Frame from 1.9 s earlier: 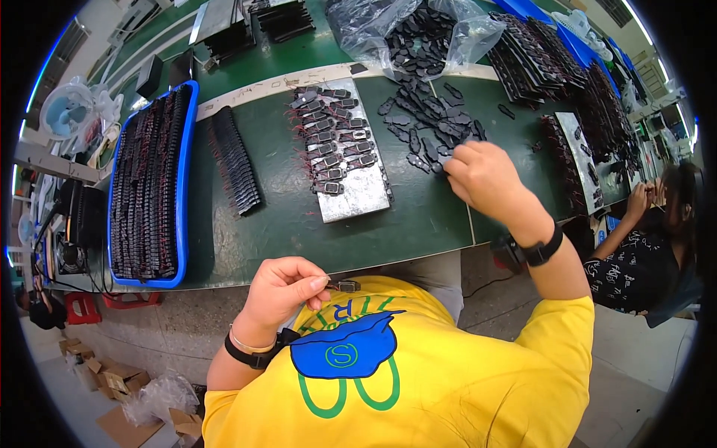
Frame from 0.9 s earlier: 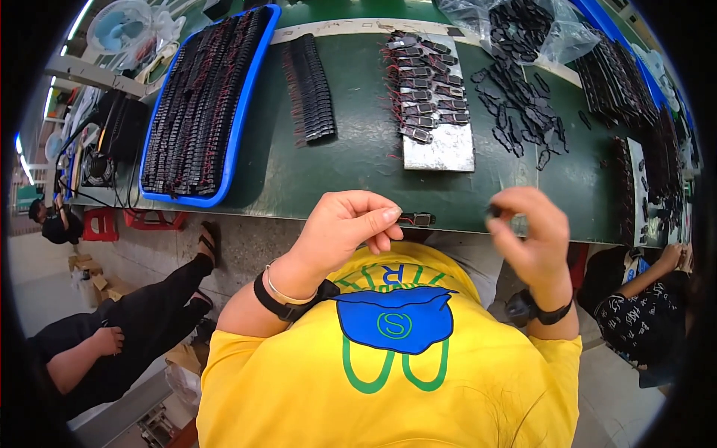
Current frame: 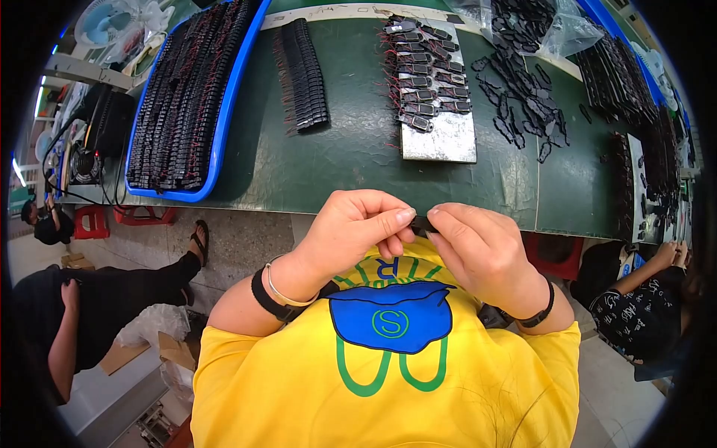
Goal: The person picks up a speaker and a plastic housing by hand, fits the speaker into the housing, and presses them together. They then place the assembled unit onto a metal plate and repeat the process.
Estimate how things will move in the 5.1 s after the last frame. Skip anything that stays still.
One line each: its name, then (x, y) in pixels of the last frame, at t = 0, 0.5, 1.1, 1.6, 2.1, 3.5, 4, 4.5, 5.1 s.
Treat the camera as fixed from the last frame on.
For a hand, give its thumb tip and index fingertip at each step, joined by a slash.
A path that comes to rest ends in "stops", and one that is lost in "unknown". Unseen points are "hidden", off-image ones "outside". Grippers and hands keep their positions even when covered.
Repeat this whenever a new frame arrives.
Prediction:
small speaker with red wires: (420, 226) (419, 227) (414, 224) (416, 227) (415, 231) (307, 130) stops
black plastic housing: (422, 224) (421, 224) (413, 222) (417, 227) (416, 231) (309, 129) stops
small speaker with red wires: (418, 123) (418, 123) (418, 123) (418, 123) (418, 123) (414, 124) (414, 150) (412, 183) (418, 194)
left hand: (404, 211)/(413, 217) (403, 212)/(411, 218) (403, 233)/(402, 222) (398, 232)/(396, 218) (400, 237)/(399, 222) (305, 139)/(297, 126) (393, 146)/(395, 142) (395, 179)/(399, 170) (403, 201)/(410, 192)
right hand: (441, 235)/(439, 216) (441, 234)/(437, 218) (431, 237)/(430, 215) (424, 239)/(421, 218) (423, 243)/(427, 224) (431, 136)/(438, 122) (427, 162)/(434, 148) (420, 198)/(424, 172) (426, 212)/(427, 190)

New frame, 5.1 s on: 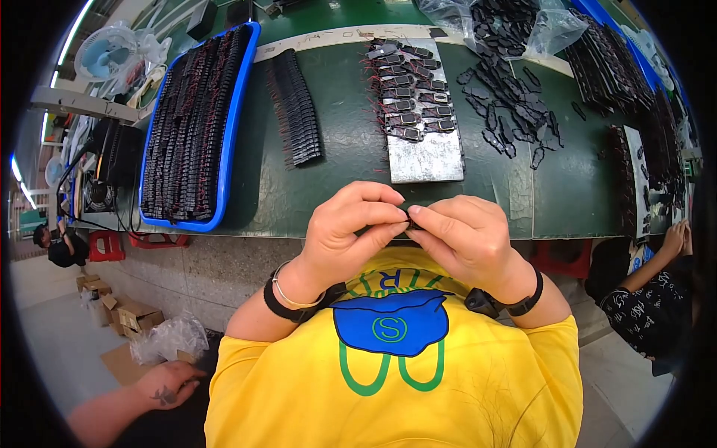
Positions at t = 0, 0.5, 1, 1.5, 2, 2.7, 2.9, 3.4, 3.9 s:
small speaker with red wires: (407, 215) (406, 222) (410, 231) (411, 234) (417, 232) (426, 229) (418, 233) stops
black plastic housing: hidden hidden hidden (520, 136) (503, 134) (434, 233) (422, 232) stops
left hand: (395, 222)/(400, 214) (391, 210)/(400, 214) (395, 218)/(402, 221) (381, 220)/(387, 220) unknown
right hand: (418, 231)/(415, 211) (425, 231)/(420, 221) (427, 235)/(426, 227) (510, 148)/(518, 131) (504, 139)/(513, 129) (452, 242)/(449, 223) (442, 245)/(439, 226) stops

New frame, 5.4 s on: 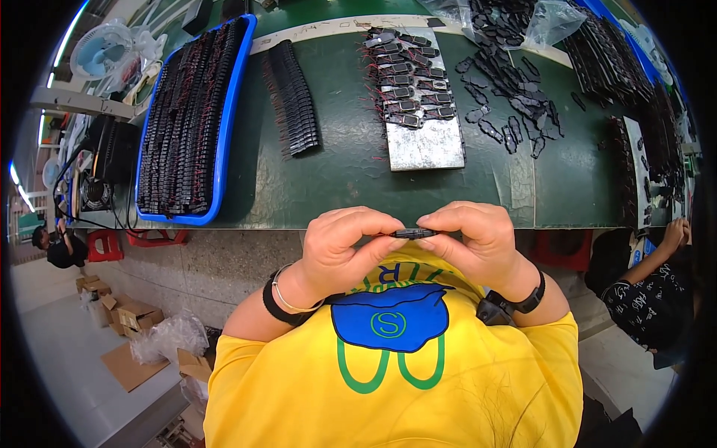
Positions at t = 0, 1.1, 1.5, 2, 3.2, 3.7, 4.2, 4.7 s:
small speaker with red wires: (412, 233) (408, 233) (403, 243) (310, 158) stops
black plastic housing: (413, 233) (409, 233) (404, 242) (312, 156) stops
small speaker with red wires: (404, 120) (404, 120) (404, 120) (404, 120) (395, 196) (392, 208) stops
left hand: (396, 240)/(395, 227) (393, 243)/(395, 229) (388, 249)/(391, 237) (309, 167)/(304, 157) (376, 192)/(383, 186) (383, 208)/(386, 194) (372, 220)/(377, 201) (381, 201)/(387, 203)
right hand: (421, 244)/(425, 225) (412, 247)/(414, 229) (403, 255)/(413, 239) (425, 226)/(438, 220) (412, 205)/(411, 187) (405, 220)/(401, 198) (403, 227)/(396, 212) (412, 222)/(403, 215)

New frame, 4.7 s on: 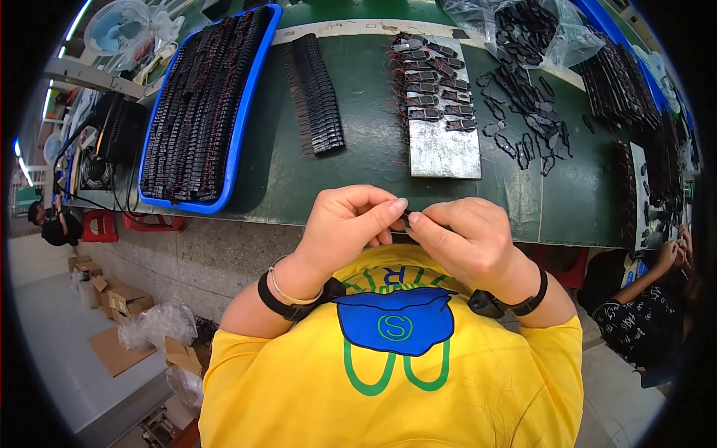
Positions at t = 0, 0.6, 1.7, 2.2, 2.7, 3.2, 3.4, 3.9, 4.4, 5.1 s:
small speaker with red wires: (407, 217) (417, 238) (415, 247) (413, 239) (417, 226) (413, 229) (414, 229) (415, 229) (417, 231) (413, 234)
black plastic housing: hidden hidden (525, 192) (517, 188) (479, 227) (418, 228) (417, 227) (416, 227) (418, 230) (414, 235)
left hand: (398, 204)/(402, 207) (390, 223)/(392, 228) (383, 230)/(386, 231) (390, 223)/(392, 225) (392, 215)/(396, 219) (398, 217)/(404, 219) (398, 216)/(406, 219) (401, 216)/(409, 220) (405, 221)/(409, 228) (394, 242)/(392, 228)
right hand: (426, 228)/(420, 220) (428, 238)/(432, 223) (521, 198)/(527, 177) (522, 201)/(526, 184) (482, 240)/(488, 216) (433, 240)/(432, 219) (440, 240)/(435, 219) (436, 237)/(433, 220) (434, 238)/(432, 222) (423, 253)/(427, 223)

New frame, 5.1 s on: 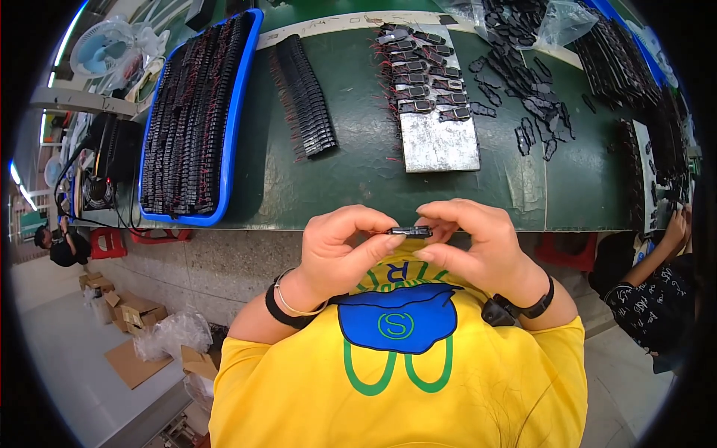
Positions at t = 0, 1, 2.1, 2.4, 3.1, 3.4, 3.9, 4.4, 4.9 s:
small speaker with red wires: (411, 232) (414, 232) (327, 160) (320, 157) (325, 154) stops
black plastic housing: (412, 232) (417, 232) (329, 158) stops
small speaker with red wires: (456, 114) (456, 114) (456, 114) (456, 114) (439, 181) (431, 212) (427, 216) (423, 224) (429, 223)
left hand: (393, 240)/(390, 226) (408, 242)/(404, 223) (322, 171)/(315, 163) (318, 163)/(310, 150) (410, 199)/(415, 192) (412, 202)/(419, 197) (413, 220)/(416, 210) (405, 216)/(415, 208) (415, 210)/(422, 215)
right hand: (423, 250)/(425, 218) (427, 240)/(435, 230) (466, 195)/(464, 169) (484, 142)/(486, 119) (457, 192)/(462, 174) (444, 219)/(449, 199) (436, 225)/(435, 206) (441, 232)/(436, 220) (452, 240)/(442, 220)

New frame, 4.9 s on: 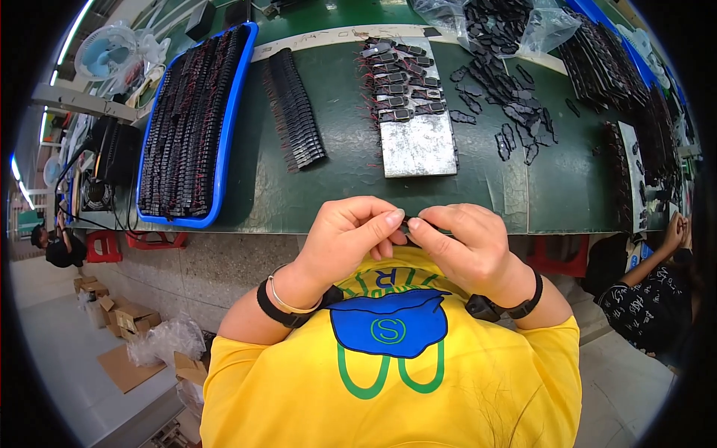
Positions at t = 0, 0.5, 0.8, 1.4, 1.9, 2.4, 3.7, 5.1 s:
small speaker with red wires: (406, 226) (409, 240) (412, 245) (405, 247) (410, 222) (411, 232) (408, 241) (407, 252)
black plastic housing: hidden (504, 148) (499, 149) (490, 163) (495, 175) (420, 235) (412, 243) (410, 253)
left hand: (395, 216)/(402, 221) (376, 226)/(382, 230) (380, 233)/(385, 236) (374, 234)/(379, 238) (381, 215)/(389, 219) (391, 221)/(398, 227) (389, 245)/(397, 245) (396, 259)/(395, 248)
right hand: (430, 244)/(419, 224) (509, 172)/(517, 156) (503, 158)/(509, 150) (502, 167)/(501, 155) (494, 183)/(497, 169) (438, 248)/(430, 227) (428, 251)/(426, 232) (416, 255)/(417, 242)

